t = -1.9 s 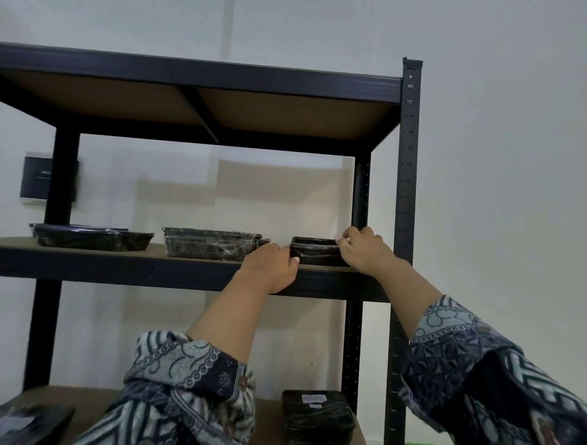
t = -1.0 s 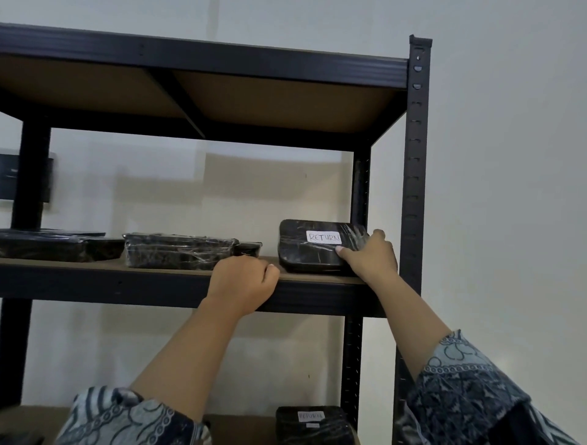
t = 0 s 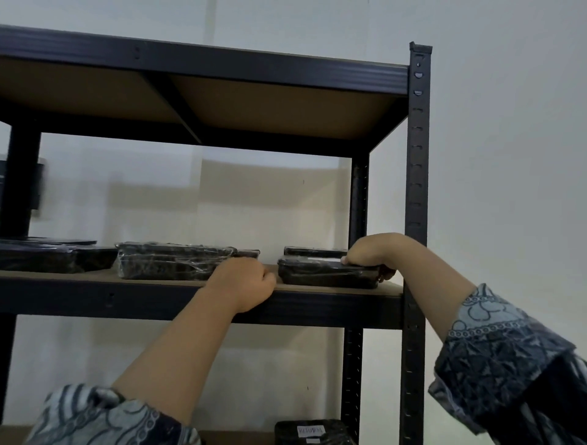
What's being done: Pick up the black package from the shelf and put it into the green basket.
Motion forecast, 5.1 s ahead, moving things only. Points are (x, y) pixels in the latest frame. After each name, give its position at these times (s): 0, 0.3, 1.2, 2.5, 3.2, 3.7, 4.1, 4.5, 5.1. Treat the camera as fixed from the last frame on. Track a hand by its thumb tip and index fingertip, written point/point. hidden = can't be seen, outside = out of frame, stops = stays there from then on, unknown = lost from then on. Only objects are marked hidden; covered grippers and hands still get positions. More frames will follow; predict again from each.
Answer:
black wrapped package with faint RETURN label: (316, 251) (316, 251) (318, 247) (302, 213) (325, 255) outside outside outside outside
left hand: (270, 268)/(258, 286) (270, 267)/(258, 288) (269, 268)/(257, 289) (269, 268)/(254, 290) (266, 322)/(262, 286) outside outside outside outside
right hand: (346, 260)/(355, 271) (335, 235)/(342, 232) (343, 251)/(347, 248) (327, 213)/(341, 203) (376, 271)/(382, 247) outside/(433, 443) outside outside outside

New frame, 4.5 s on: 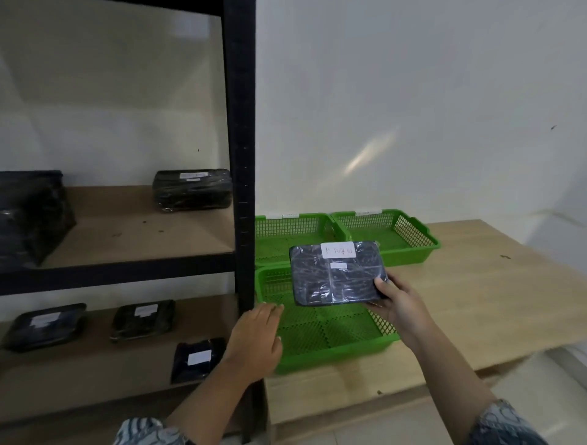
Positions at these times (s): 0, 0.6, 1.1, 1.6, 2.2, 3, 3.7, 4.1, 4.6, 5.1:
black wrapped package with faint RETURN label: (338, 273) (307, 300) (298, 295) (294, 292) stops
left hand: (276, 343)/(279, 313) (282, 334)/(266, 305) (285, 337)/(265, 303) (285, 337)/(265, 303) (262, 329)/(256, 290) outside outside outside outside outside
right hand: (374, 284)/(375, 270) (333, 301)/(335, 294) (301, 306)/(323, 288) (302, 301)/(326, 281) (276, 310)/(283, 285) (19, 250)/(56, 197) outside outside outside outside

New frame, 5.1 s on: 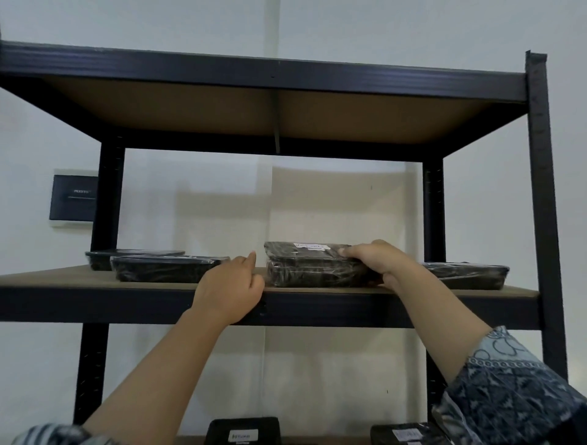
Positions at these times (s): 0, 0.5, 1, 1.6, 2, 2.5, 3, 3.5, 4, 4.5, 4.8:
thick black wrapped package with RETURN label: (318, 264) (325, 252) (330, 253) (352, 268) (386, 369) outside outside outside outside outside outside
left hand: (257, 264)/(258, 240) (260, 268)/(249, 291) (259, 269)/(248, 292) (266, 289)/(262, 265) (285, 374)/(280, 322) outside outside outside outside outside outside
right hand: (337, 250)/(350, 256) (340, 251)/(358, 255) (351, 263)/(373, 218) (374, 284)/(413, 235) (408, 362)/(453, 315) outside outside outside outside outside outside

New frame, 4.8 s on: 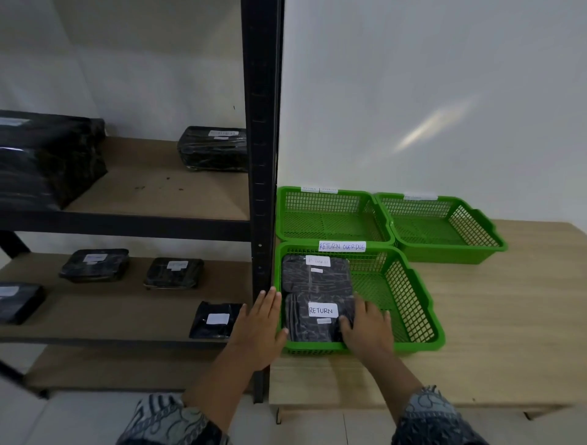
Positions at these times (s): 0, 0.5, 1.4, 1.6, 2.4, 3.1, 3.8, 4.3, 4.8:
left hand: (287, 323)/(279, 288) (240, 318)/(243, 271) outside outside outside outside outside outside outside
right hand: (343, 311)/(357, 289) (260, 308)/(277, 272) outside outside outside outside outside outside outside

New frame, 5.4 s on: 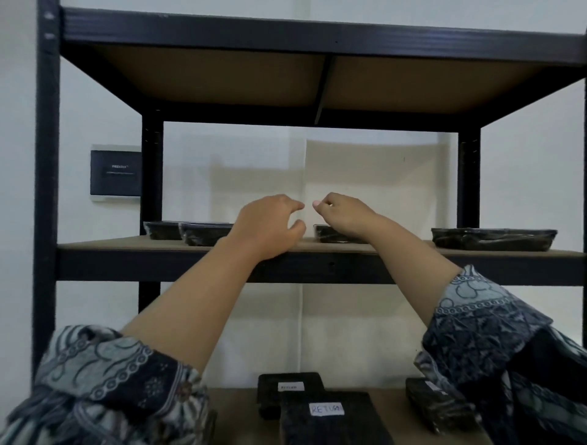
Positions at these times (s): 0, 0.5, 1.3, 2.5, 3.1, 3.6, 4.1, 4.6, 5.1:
wide black wrapped tray with RETURN label: (211, 234) (211, 234) (238, 219) (266, 234) stops
flat black package with blue RETURN label: (165, 230) (165, 230) (165, 230) (165, 230) (165, 230) (182, 228) (176, 213) (164, 207) (162, 183)
left hand: (303, 214)/(305, 196) (189, 218)/(192, 194) (158, 233)/(166, 246) (163, 228)/(168, 237) (146, 232)/(152, 244) (145, 232)/(152, 243) (145, 231)/(149, 244) (144, 231)/(147, 245) (142, 227)/(153, 234)
right hand: (314, 198)/(320, 203) (250, 202)/(264, 209) (258, 227)/(272, 212) (299, 225)/(305, 228) (182, 211)/(202, 200) (197, 224)/(208, 227) (190, 227)/(226, 202) (177, 220)/(208, 197) (188, 189)/(205, 174)

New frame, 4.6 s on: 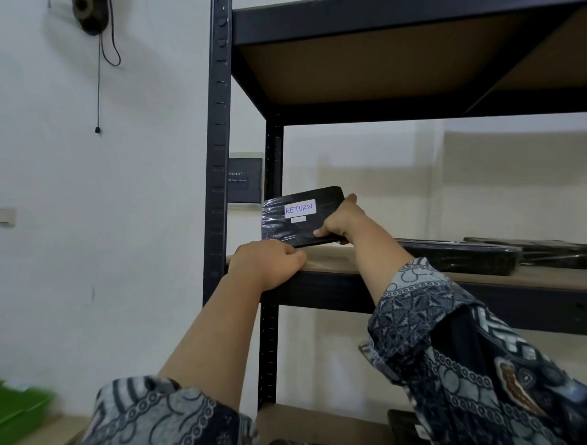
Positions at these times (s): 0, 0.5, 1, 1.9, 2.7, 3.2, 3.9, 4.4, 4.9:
flat black package with blue RETURN label: (304, 217) (321, 193) (414, 251) outside hidden hidden outside outside outside
left hand: (299, 247)/(296, 262) (298, 243)/(302, 250) (309, 308)/(299, 264) outside unknown
right hand: (316, 232)/(343, 205) (345, 198)/(359, 180) (457, 259)/(476, 210) outside unknown

